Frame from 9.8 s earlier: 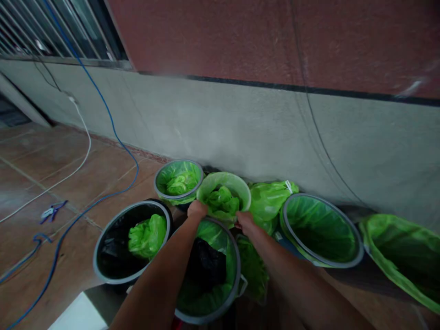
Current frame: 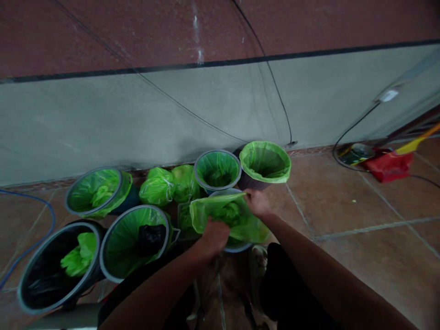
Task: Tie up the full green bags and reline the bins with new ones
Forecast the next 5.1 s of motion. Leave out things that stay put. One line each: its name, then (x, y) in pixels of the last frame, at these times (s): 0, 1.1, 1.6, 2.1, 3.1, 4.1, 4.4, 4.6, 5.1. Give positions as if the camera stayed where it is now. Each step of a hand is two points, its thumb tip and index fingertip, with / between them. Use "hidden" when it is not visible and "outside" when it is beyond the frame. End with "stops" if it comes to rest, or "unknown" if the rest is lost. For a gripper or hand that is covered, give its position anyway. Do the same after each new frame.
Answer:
green drawstring trash bag: (228, 217) (230, 217) (231, 218) (233, 220) (227, 219) (232, 227) (233, 223) stops
right hand: (245, 196)/(242, 198) (264, 187)/(261, 190) (277, 187)/(276, 184) (273, 190)/(275, 183) (243, 213)/(241, 215) (242, 203)/(234, 200) (242, 201)/(236, 192) (241, 200)/(236, 188) (243, 190)/(239, 200)

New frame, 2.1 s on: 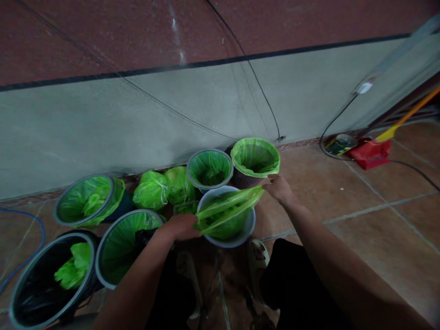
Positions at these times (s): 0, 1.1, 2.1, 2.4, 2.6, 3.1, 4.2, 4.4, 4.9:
left hand: (199, 233)/(199, 228) (216, 198)/(217, 198) (221, 192)/(227, 189) (221, 189)/(225, 184) (224, 184)/(228, 181) (227, 186)/(232, 186) (234, 201)/(235, 210) (232, 197)/(230, 206) (230, 200)/(229, 204)
right hand: (263, 184)/(265, 178) (236, 208)/(235, 211) (234, 199)/(227, 197) (234, 197)/(228, 189) (233, 196)/(228, 185) (231, 186)/(229, 196) (233, 190)/(232, 189) (232, 202)/(230, 205) (235, 198)/(235, 205)

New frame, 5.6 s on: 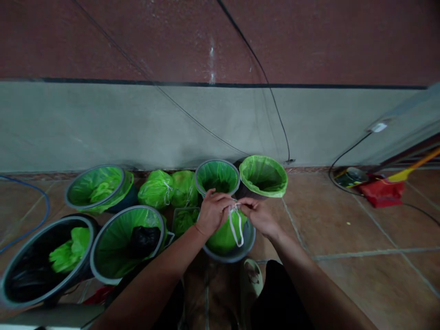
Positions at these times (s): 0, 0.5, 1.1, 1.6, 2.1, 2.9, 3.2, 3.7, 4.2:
left hand: (233, 206)/(237, 208) (226, 207)/(225, 213) (243, 218)/(236, 218) (238, 207)/(237, 212) (234, 215)/(232, 212) (233, 210)/(237, 202) (230, 210)/(234, 208) (229, 229)/(231, 212) unknown
right hand: (236, 206)/(235, 209) (242, 208)/(243, 213) (232, 208)/(243, 221) (233, 210)/(232, 216) (236, 216)/(236, 220) (233, 209)/(235, 216) (241, 209)/(239, 215) (243, 212)/(240, 217) (238, 230)/(227, 201)

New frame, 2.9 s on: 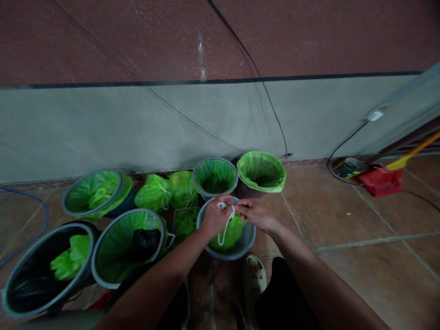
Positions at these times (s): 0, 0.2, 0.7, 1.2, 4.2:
green drawstring trash bag: (226, 231) (226, 231) (226, 228) (224, 235) (161, 186)
left hand: (231, 208)/(234, 200) (229, 209)/(232, 206) (228, 227)/(229, 210) unknown
right hand: (231, 207)/(233, 214) (239, 207)/(238, 213) (241, 209)/(239, 215) (238, 228)/(225, 200) (164, 196)/(171, 184)

